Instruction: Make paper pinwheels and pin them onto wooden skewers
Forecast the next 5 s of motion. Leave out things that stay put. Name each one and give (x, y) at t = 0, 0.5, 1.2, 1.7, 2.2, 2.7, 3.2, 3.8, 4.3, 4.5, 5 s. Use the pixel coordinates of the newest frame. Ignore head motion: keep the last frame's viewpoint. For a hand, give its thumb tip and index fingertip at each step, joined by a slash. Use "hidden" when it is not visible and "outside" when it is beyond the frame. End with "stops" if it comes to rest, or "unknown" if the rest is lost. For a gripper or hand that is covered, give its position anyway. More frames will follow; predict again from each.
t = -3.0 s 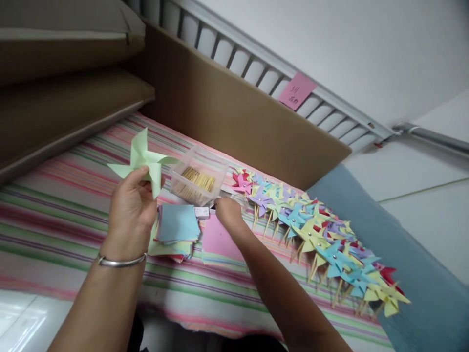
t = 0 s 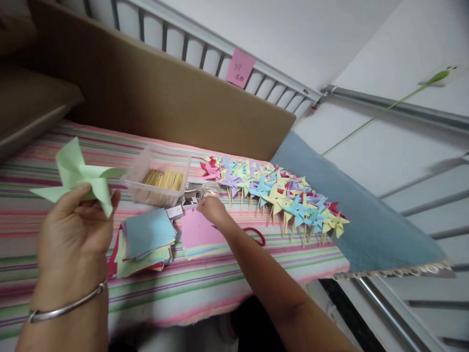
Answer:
light green paper pinwheel: (82, 179) (146, 195) (200, 209) (220, 210) (217, 212) stops
right hand: (200, 208)/(199, 211) (194, 211)/(192, 209) (229, 207)/(228, 208) (228, 214)/(225, 215) (225, 215)/(224, 215) (224, 216)/(222, 217) (224, 216)/(223, 217) (224, 216)/(224, 219) (225, 216)/(226, 217) (225, 216)/(226, 218) (225, 216)/(226, 213)

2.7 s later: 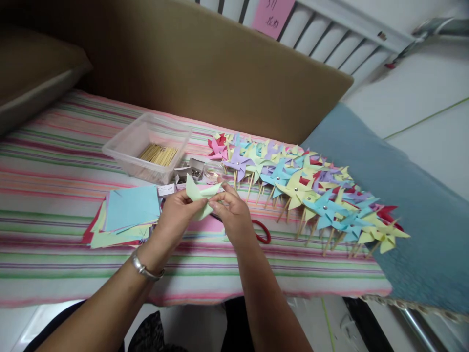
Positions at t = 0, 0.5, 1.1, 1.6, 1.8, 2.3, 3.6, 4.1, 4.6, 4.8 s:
light green paper pinwheel: (203, 197) (204, 197) (204, 197) (205, 200) (205, 200) (205, 200) (70, 150) (43, 146) (4, 142) outside
left hand: (211, 199)/(210, 190) (212, 200)/(211, 191) (211, 202)/(211, 192) (215, 202)/(213, 196) (215, 203)/(214, 195) (214, 202)/(212, 193) (93, 149)/(81, 153) (62, 148)/(38, 150) (27, 146)/(2, 144) (19, 143)/outside
right hand: (211, 203)/(209, 204) (211, 202)/(211, 204) (211, 203)/(211, 206) (212, 203)/(214, 204) (212, 203)/(214, 205) (212, 202)/(215, 200) (196, 203)/(198, 202) (197, 202)/(197, 202) (181, 152)/(176, 153) (167, 146)/(158, 148)

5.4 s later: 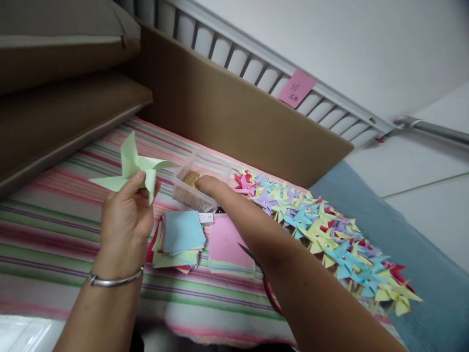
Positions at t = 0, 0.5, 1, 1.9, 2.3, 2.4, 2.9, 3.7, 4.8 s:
light green paper pinwheel: (136, 171) (140, 171) (204, 193) (286, 259) (285, 257) (285, 258) (282, 256) stops
wooden skewer: hidden hidden (258, 203) (286, 247) (283, 246) (282, 245) (280, 245) (280, 245) hidden
left hand: (149, 173)/(136, 169) (150, 173)/(139, 169) (214, 197)/(210, 187) (281, 252)/(282, 253) (276, 248)/(284, 249) (276, 248)/(284, 249) stops

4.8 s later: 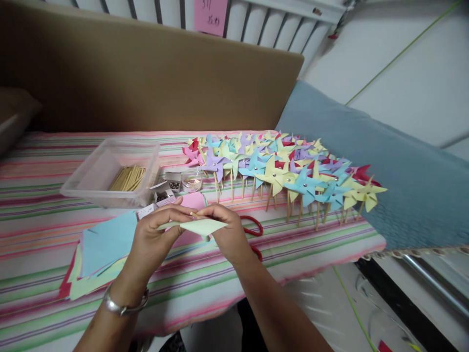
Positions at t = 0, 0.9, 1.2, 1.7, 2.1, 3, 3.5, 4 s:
light green paper pinwheel: (200, 227) (201, 230) (201, 229) (201, 229) (200, 228) (198, 225) (168, 203) (159, 206)
wooden skewer: hidden hidden (197, 216) (197, 217) hidden hidden (188, 222) (183, 224)
left hand: (191, 222)/(195, 222) (188, 223)/(193, 222) (188, 222)/(193, 222) (189, 221)/(193, 222) (189, 222)/(191, 224) (187, 221)/(188, 222) (166, 207)/(157, 197) (164, 206)/(154, 195)
right hand: (199, 221)/(197, 219) (199, 218)/(194, 220) (200, 219)/(193, 220) (201, 222)/(193, 221) (200, 222)/(191, 221) (199, 222)/(189, 218) (190, 227)/(190, 230) (188, 228)/(187, 233)

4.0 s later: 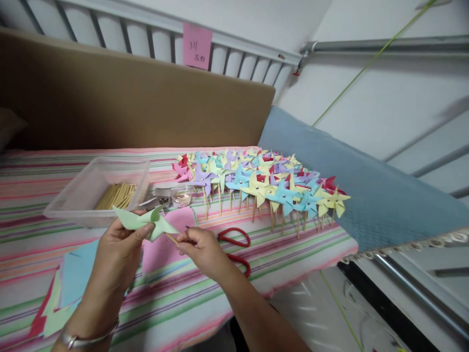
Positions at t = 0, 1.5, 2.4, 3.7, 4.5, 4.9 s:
light green paper pinwheel: (149, 223) (209, 182) (211, 195) stops
wooden skewer: (173, 240) (209, 204) (210, 211) stops
clear plastic tub of skewers: (103, 192) (103, 192) (103, 192) (103, 192) (79, 197) (81, 196)
left hand: (155, 223)/(144, 213) (156, 220)/(151, 212) (165, 230)/(160, 222) unknown
right hand: (178, 244)/(177, 248) (209, 208)/(208, 210) (211, 208)/(208, 210) (176, 231)/(176, 220) (96, 220)/(103, 216) (123, 224)/(127, 201)

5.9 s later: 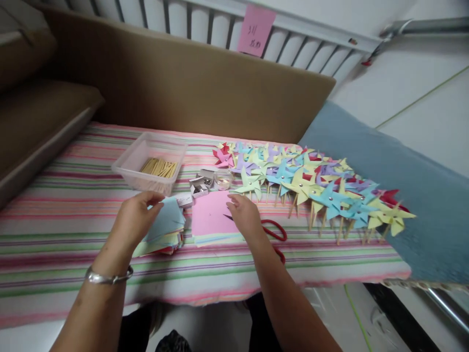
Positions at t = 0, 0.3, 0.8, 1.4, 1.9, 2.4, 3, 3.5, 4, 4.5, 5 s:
light blue paper square: (167, 218) (168, 215) (170, 216) (159, 211) (208, 209) (231, 202) (207, 194) (197, 193) (194, 190) (200, 193) (199, 195)
red-handled scissors: (265, 233) (265, 233) (265, 233) (265, 233) (265, 233) (265, 233) (265, 233) (263, 232) (264, 237) (296, 238) (245, 254)
left hand: (164, 203)/(165, 200) (161, 227)/(163, 208) (169, 230)/(168, 213) (161, 221)/(164, 220) (198, 217)/(207, 213) (215, 201)/(219, 198) (205, 194)/(202, 189) (199, 191)/(194, 184) (197, 187)/(188, 180) (203, 193)/(195, 187) (202, 196)/(195, 190)
right hand: (230, 203)/(227, 196) (225, 211)/(222, 205) (203, 220)/(198, 216) (201, 222)/(195, 219) (225, 195)/(210, 204) (237, 202)/(235, 192) (249, 220)/(244, 212) (274, 242)/(263, 222) (272, 248)/(265, 223) (291, 252)/(265, 226) (237, 258)/(227, 253)

